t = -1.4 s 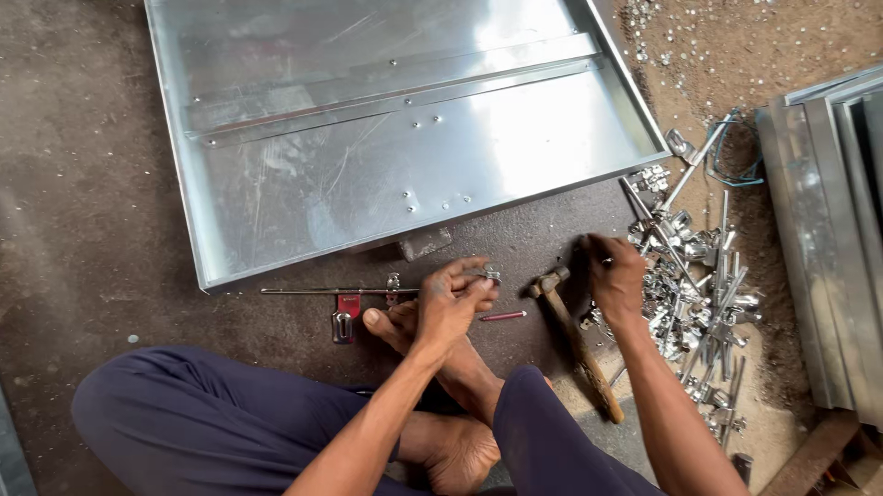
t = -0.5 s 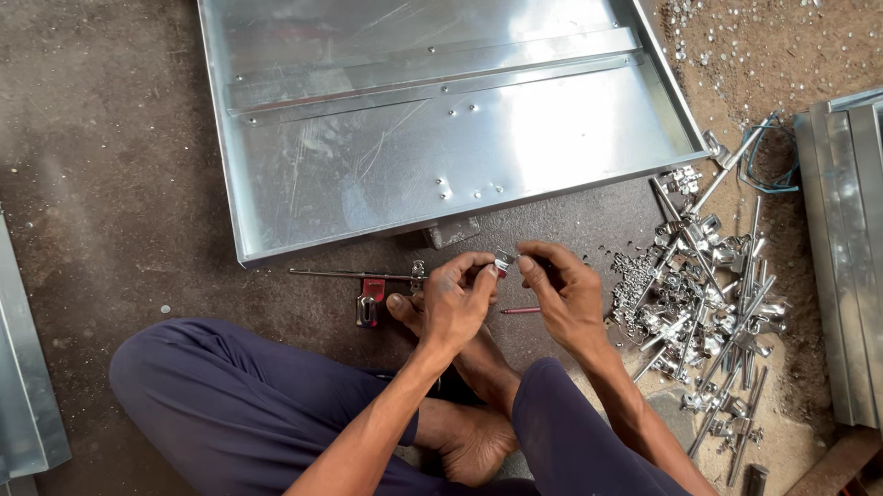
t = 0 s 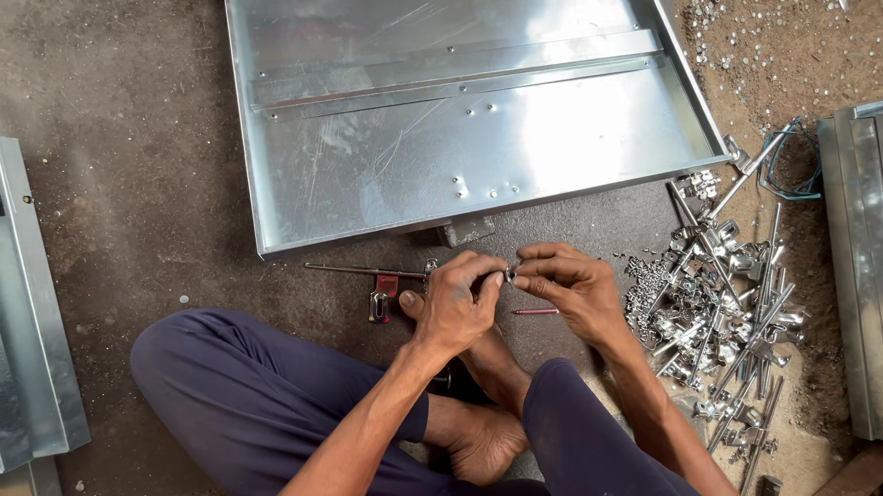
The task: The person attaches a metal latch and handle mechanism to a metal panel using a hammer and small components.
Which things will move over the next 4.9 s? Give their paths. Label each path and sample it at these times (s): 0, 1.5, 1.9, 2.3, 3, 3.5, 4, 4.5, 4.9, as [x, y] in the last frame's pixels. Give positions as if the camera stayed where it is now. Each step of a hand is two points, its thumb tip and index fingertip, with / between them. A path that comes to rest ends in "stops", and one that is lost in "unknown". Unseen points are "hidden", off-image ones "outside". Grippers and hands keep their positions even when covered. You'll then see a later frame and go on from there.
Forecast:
galvanized metal panel: [466, 96] hidden hidden [467, 90] [463, 128] [469, 111] [460, 134] [466, 128] [468, 135]
wooden-handled hammer: [596, 316] [596, 316] [596, 316] [596, 316] [596, 316] [596, 316] [596, 316] [596, 324] [607, 348]
small chrome latch bracket: [509, 274] outside outside hidden hidden hidden hidden hidden hidden
right hand: [523, 282]/[519, 272] outside outside [556, 142]/[510, 152] [505, 237]/[516, 252] [503, 223]/[495, 233] [558, 257]/[577, 242] [591, 341]/[615, 318] [622, 387]/[639, 374]

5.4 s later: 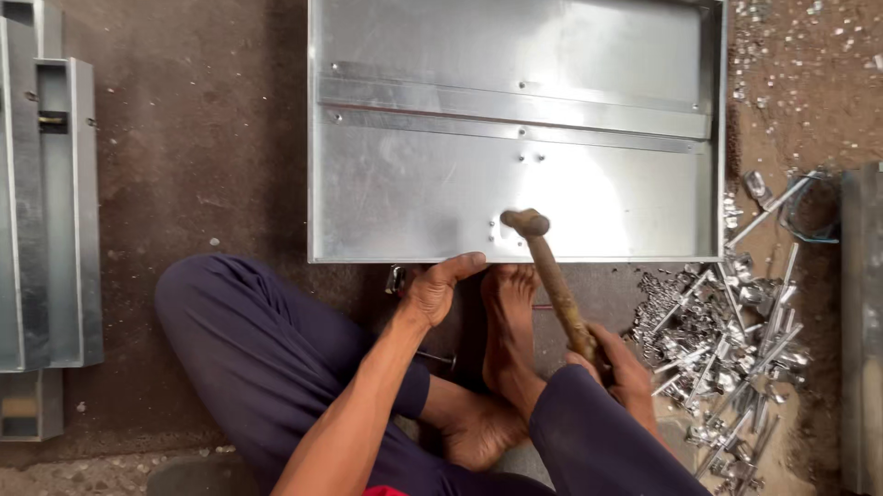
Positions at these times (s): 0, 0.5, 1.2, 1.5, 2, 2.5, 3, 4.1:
galvanized metal panel: [516, 124] [527, 119] [530, 117] [527, 120] [529, 129] [554, 66] [548, 77] [548, 82]
wooden-handled hammer: [556, 287] [557, 268] [773, 377] [599, 323] [607, 304] [608, 281] [608, 281] [601, 275]
left hand: [476, 259]/[472, 241] [478, 259]/[474, 242] [478, 256]/[480, 241] [476, 259]/[481, 245] [485, 236]/[491, 237] [484, 148]/[490, 156] [422, 161]/[417, 172] [410, 153]/[372, 146]
right hand: [574, 362]/[584, 337] [569, 326]/[575, 337] [558, 325]/[565, 330] [596, 371]/[604, 373] [586, 306]/[606, 280] [481, 224]/[482, 203] [584, 204]/[574, 186] [613, 320]/[629, 313]

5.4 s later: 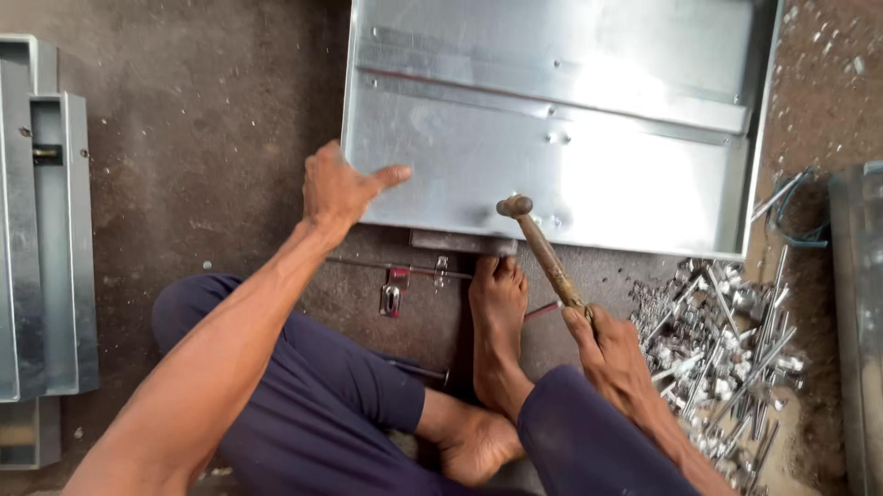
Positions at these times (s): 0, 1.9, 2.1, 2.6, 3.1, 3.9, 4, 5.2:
galvanized metal panel: [555, 107] [277, 156] [303, 288] [529, 175] [503, 186] [487, 168] stops
wooden-handled hammer: [552, 269] [640, 368] stops
sliding latch bolt with handle: [396, 276] [396, 276] [396, 276] [396, 276] [281, 255] [455, 205] [467, 203] [442, 162]
left hand: [409, 174]/[357, 165] [76, 163]/outside outside [377, 286]/[388, 261] [322, 225]/[322, 213] [487, 208]/[493, 201] [509, 213]/[512, 208] [465, 164]/[459, 157]
right hand: [580, 319]/[586, 342] [487, 392]/[471, 351] [501, 439]/[474, 390] [668, 424]/[624, 349] [562, 372]/[549, 390] [651, 309]/[646, 295] [647, 308]/[643, 294] [482, 144]/[476, 139]

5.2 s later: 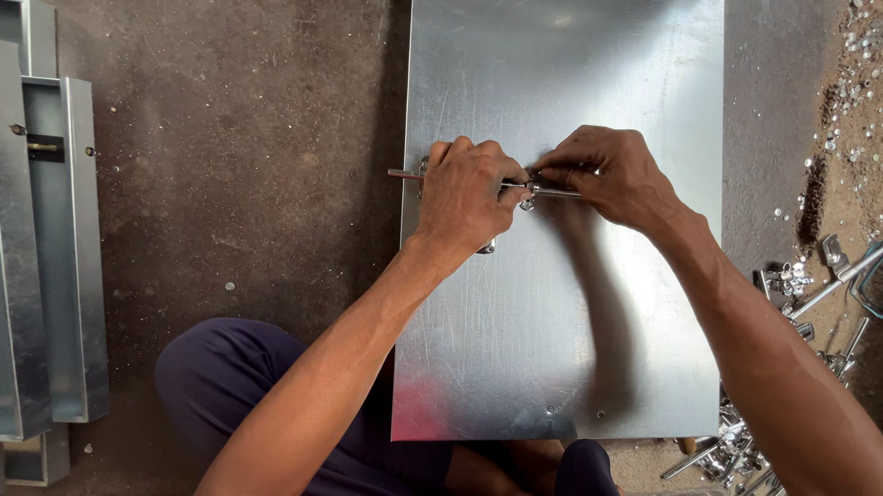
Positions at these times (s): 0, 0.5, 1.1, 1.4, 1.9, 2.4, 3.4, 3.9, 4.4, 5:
sliding latch bolt with handle: [497, 185] [494, 187] [492, 188] [493, 189] [489, 189] [490, 186] [488, 188] [487, 190] [486, 193] [481, 196]
small metal rivet: hidden [545, 129] [545, 129] [545, 129] [545, 129] [543, 128] [540, 128] [503, 229] [498, 256] hidden
right hand: [551, 175]/[543, 166] [557, 158]/[552, 148] [562, 155]/[559, 145] [567, 161]/[570, 157] [543, 176]/[540, 170] [552, 143]/[564, 122] [565, 115]/[577, 119] [553, 193]/[549, 196] [538, 207]/[533, 202] [526, 230]/[526, 223]

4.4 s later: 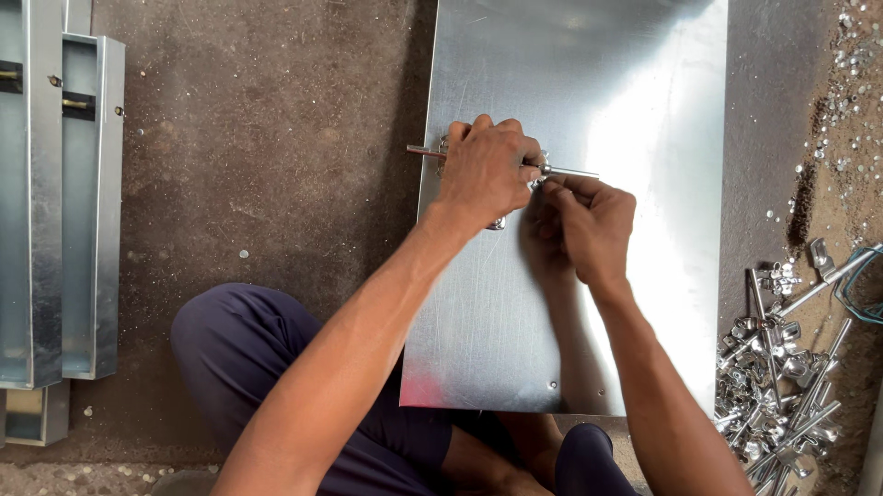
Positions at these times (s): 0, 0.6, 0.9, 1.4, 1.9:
left hand: [531, 179]/[534, 173] [536, 179]/[533, 171] [536, 176]/[532, 173] [533, 175]/[533, 172] [525, 160]/[528, 141]
right hand: [551, 183]/[546, 180] [538, 205]/[538, 200] [565, 186]/[555, 177] [546, 184]/[551, 184] [549, 174]/[568, 166]

